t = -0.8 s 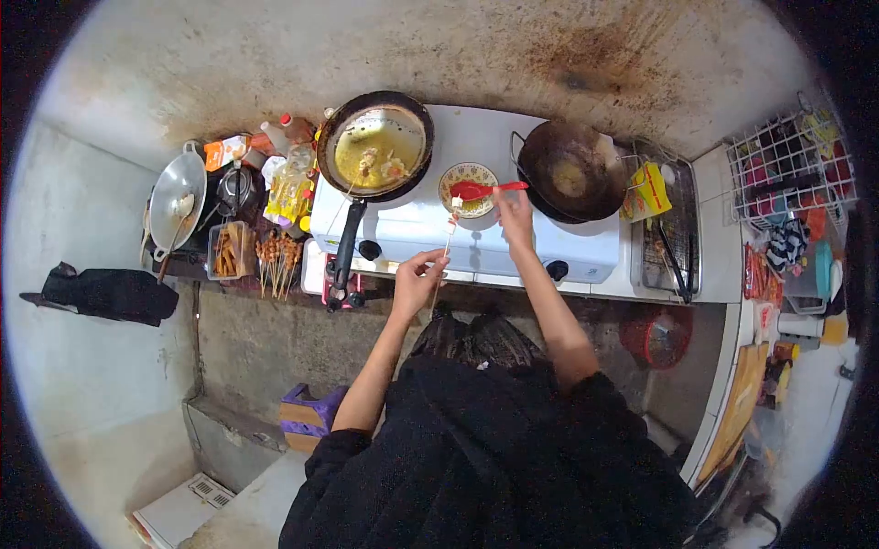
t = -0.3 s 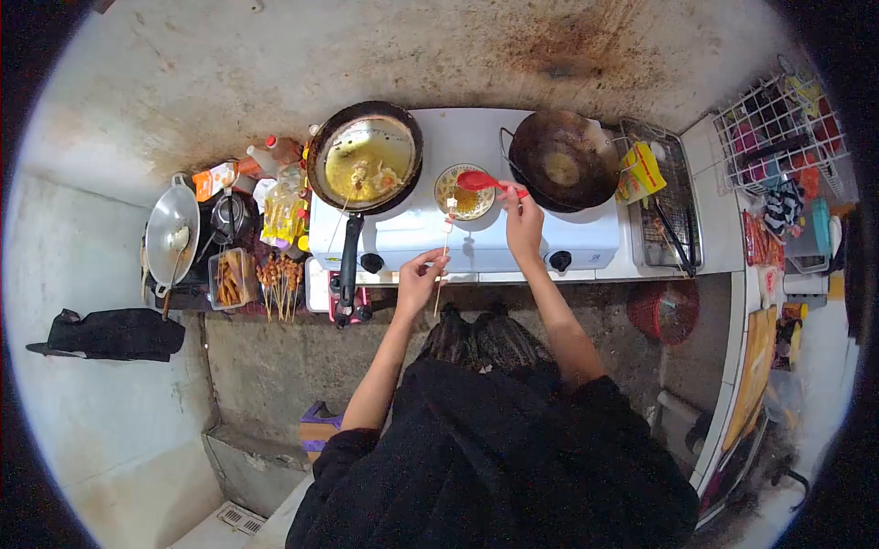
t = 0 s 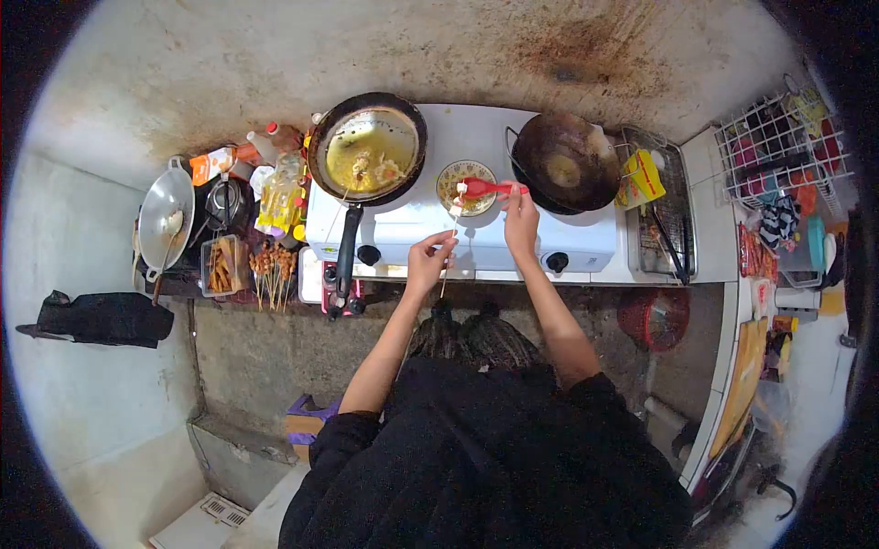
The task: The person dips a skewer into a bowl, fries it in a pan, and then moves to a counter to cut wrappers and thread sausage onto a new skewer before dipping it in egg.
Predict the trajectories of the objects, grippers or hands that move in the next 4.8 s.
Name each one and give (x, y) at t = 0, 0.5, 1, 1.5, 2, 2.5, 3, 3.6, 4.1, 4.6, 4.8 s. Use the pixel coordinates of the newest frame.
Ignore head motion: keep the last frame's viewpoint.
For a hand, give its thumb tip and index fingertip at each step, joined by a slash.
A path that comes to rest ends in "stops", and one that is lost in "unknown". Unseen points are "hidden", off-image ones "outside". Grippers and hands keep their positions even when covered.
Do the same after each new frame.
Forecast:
wooden skewer with food pieces: (453, 231) (449, 227) (466, 241) (465, 242) (444, 229) (439, 220) (451, 222) (442, 216) (441, 206) (453, 210) (450, 209)
red plastic spoon: (492, 188) (489, 189) (480, 197) (481, 197) (491, 184) (487, 200) (493, 184) (490, 195) (499, 193) (492, 174) (500, 165)
left hand: (453, 241)/(454, 234) (451, 239)/(450, 233) (465, 254)/(466, 247) (463, 257)/(464, 250) (442, 241)/(444, 234) (439, 229)/(440, 223) (451, 227)/(454, 222) (443, 216)/(448, 212) (440, 211)/(444, 204) (450, 218)/(456, 212) (446, 218)/(453, 212)
right hand: (515, 187)/(505, 184) (505, 190)/(503, 187) (478, 192)/(472, 198) (476, 198)/(472, 204) (506, 188)/(503, 183) (524, 193)/(511, 193) (521, 192)/(515, 186) (508, 193)/(503, 191) (536, 189)/(523, 188) (525, 178)/(519, 173) (526, 177)/(521, 172)

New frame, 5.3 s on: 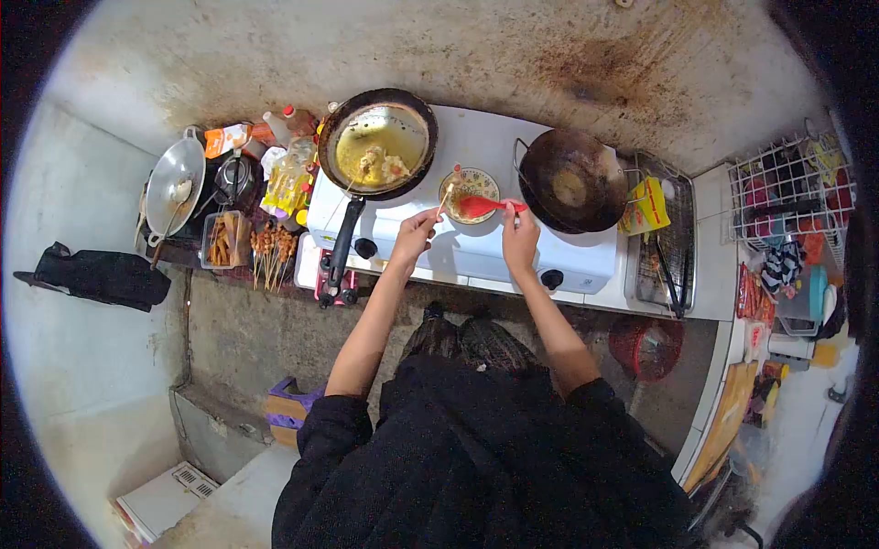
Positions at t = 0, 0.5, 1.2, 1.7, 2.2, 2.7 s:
red plastic spoon: (490, 206) (501, 191) (500, 185) (486, 209) (501, 176) (510, 173)
left hand: (437, 216)/(446, 214) (436, 216)/(440, 209) (442, 223)/(451, 217) (437, 214)/(442, 210) (449, 217)/(454, 212) (453, 223)/(459, 220)
right hand: (508, 205)/(504, 202) (538, 192)/(528, 191) (529, 194)/(525, 188) (513, 205)/(508, 203) (526, 189)/(522, 185) (535, 189)/(531, 183)

